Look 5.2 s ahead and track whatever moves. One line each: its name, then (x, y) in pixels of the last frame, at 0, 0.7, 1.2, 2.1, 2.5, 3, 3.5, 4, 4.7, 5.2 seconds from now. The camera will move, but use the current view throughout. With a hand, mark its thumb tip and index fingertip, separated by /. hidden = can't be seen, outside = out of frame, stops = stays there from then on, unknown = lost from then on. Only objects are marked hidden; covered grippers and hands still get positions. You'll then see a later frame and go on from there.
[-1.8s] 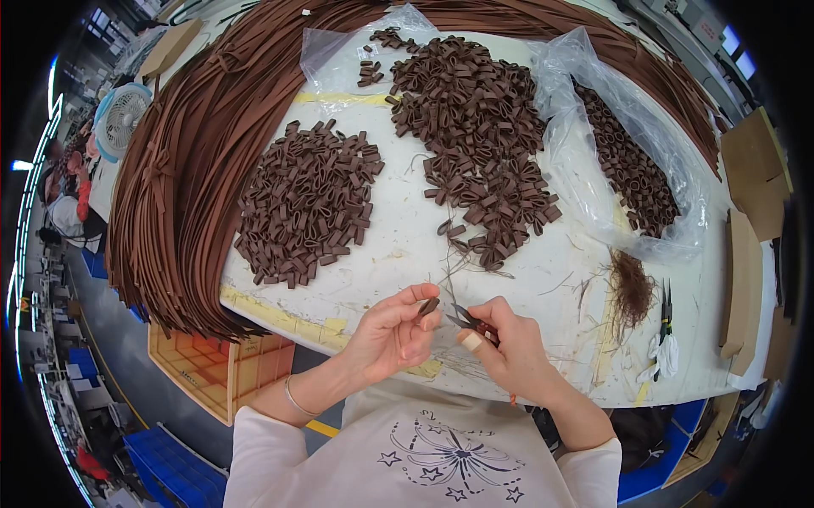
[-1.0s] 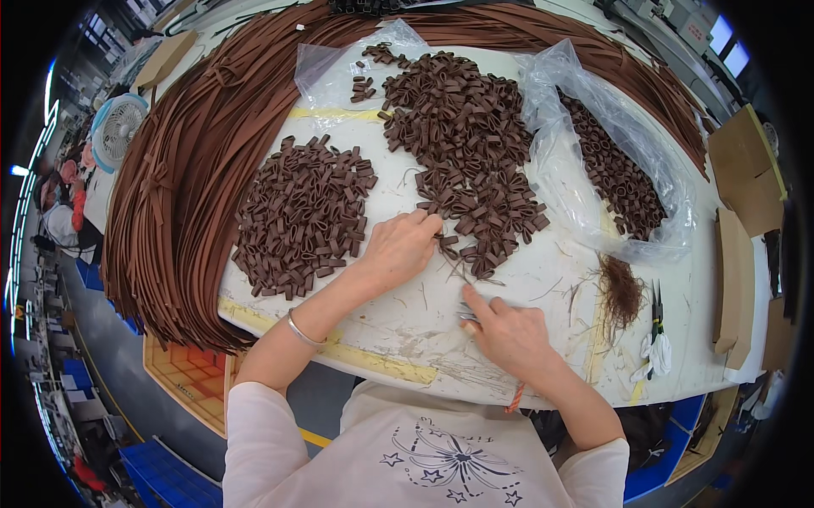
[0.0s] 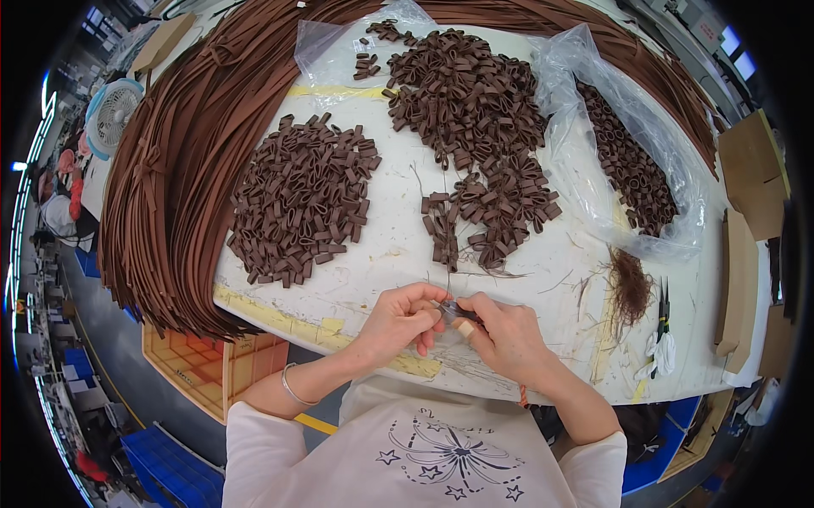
thread snips with orange cord: (460, 312) (465, 309) (461, 317) (479, 303) (485, 297) (499, 303) (482, 301) (483, 312) (502, 313) (470, 263)
small brown strap loop: (439, 307) (438, 306) (438, 308) (427, 280) (423, 270) hidden hidden hidden hidden hidden
small brown strap loop: hidden hidden hidden hidden hidden hidden hidden (440, 195) (439, 221) (430, 233)
left hand: (435, 313)/(448, 303) (429, 312)/(438, 279) (422, 312)/(438, 270) (433, 316)/(465, 290) (417, 279)/(433, 252) (333, 213)/(329, 208) (421, 214)/(426, 200) (441, 201)/(435, 193) (434, 217)/(450, 215) (428, 230)/(438, 224)
right hand: (459, 323)/(472, 311) (471, 315)/(469, 313) (465, 319)/(463, 321) (472, 319)/(478, 314) (489, 311)/(493, 302) (499, 317)/(515, 306) (483, 317)/(495, 301) (483, 327)/(493, 307) (493, 323)/(505, 303) (461, 271)/(475, 262)

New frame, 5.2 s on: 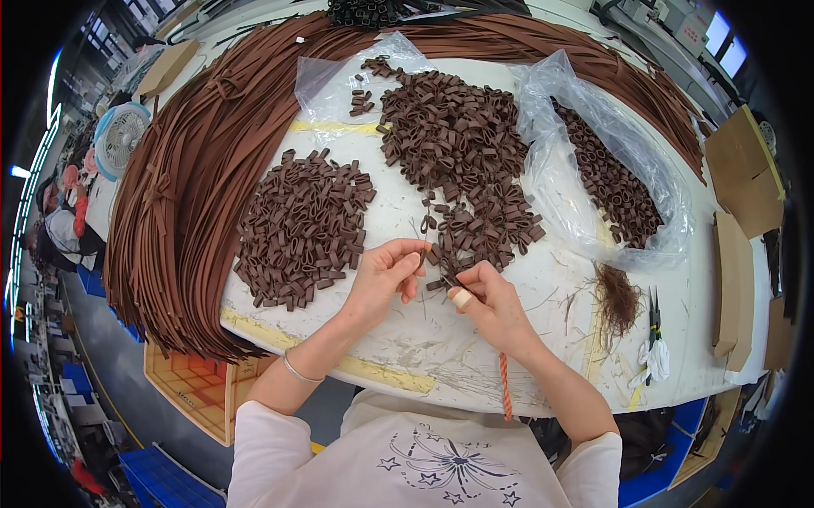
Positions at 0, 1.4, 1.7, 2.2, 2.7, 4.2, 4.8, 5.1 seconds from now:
thread snips with orange cord: (459, 286) (429, 288) (427, 284) (428, 285) (449, 306) (480, 343) (498, 348) (491, 351)
small brown strap loop: (421, 259) (396, 267) (393, 264) (395, 263) (406, 290) (461, 340) stops
left hand: (418, 256)/(428, 251) (385, 260)/(399, 248) (386, 252)/(396, 244) (389, 249)/(398, 242) (399, 286)/(393, 267) (452, 329)/(466, 329) (451, 334)/(450, 317) (454, 340)/(446, 317)
right hand: (451, 293)/(464, 285) (419, 272)/(421, 281) (419, 264)/(419, 275) (418, 264)/(418, 273) (437, 313)/(450, 300) (474, 353)/(490, 337) (483, 354)/(500, 340) (480, 359)/(495, 343)

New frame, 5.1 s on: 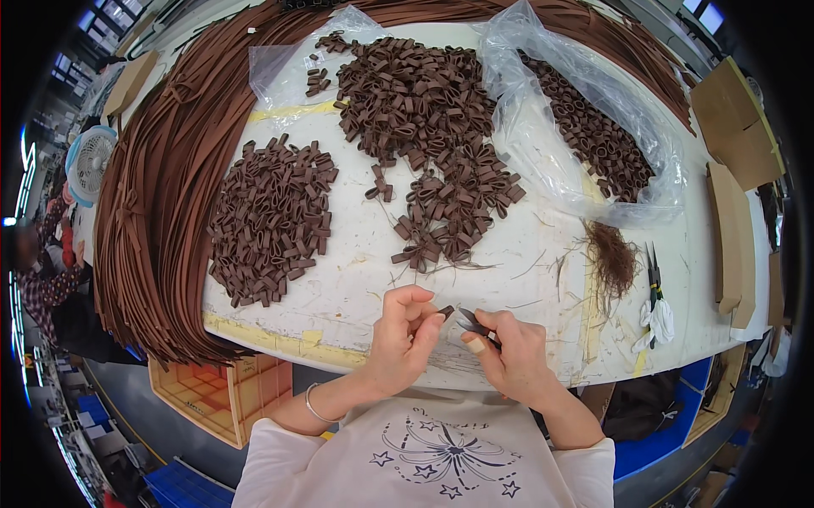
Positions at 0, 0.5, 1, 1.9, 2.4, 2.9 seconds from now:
thread snips with orange cord: (477, 326) (473, 323) (471, 320) (456, 300) stops
threaded bunch of brown loops: (379, 185) (379, 185) (379, 185) (379, 185) (377, 150) (381, 37)
left hand: (436, 319)/(424, 295) (439, 311)/(435, 294) (436, 310)/(430, 290) (373, 210)/(365, 191) (378, 107)/(378, 113) outside
right hand: (466, 336)/(481, 318) (464, 332)/(478, 317) (467, 329)/(479, 317) (457, 315)/(462, 289) (457, 312)/(462, 286) (455, 305)/(460, 280)

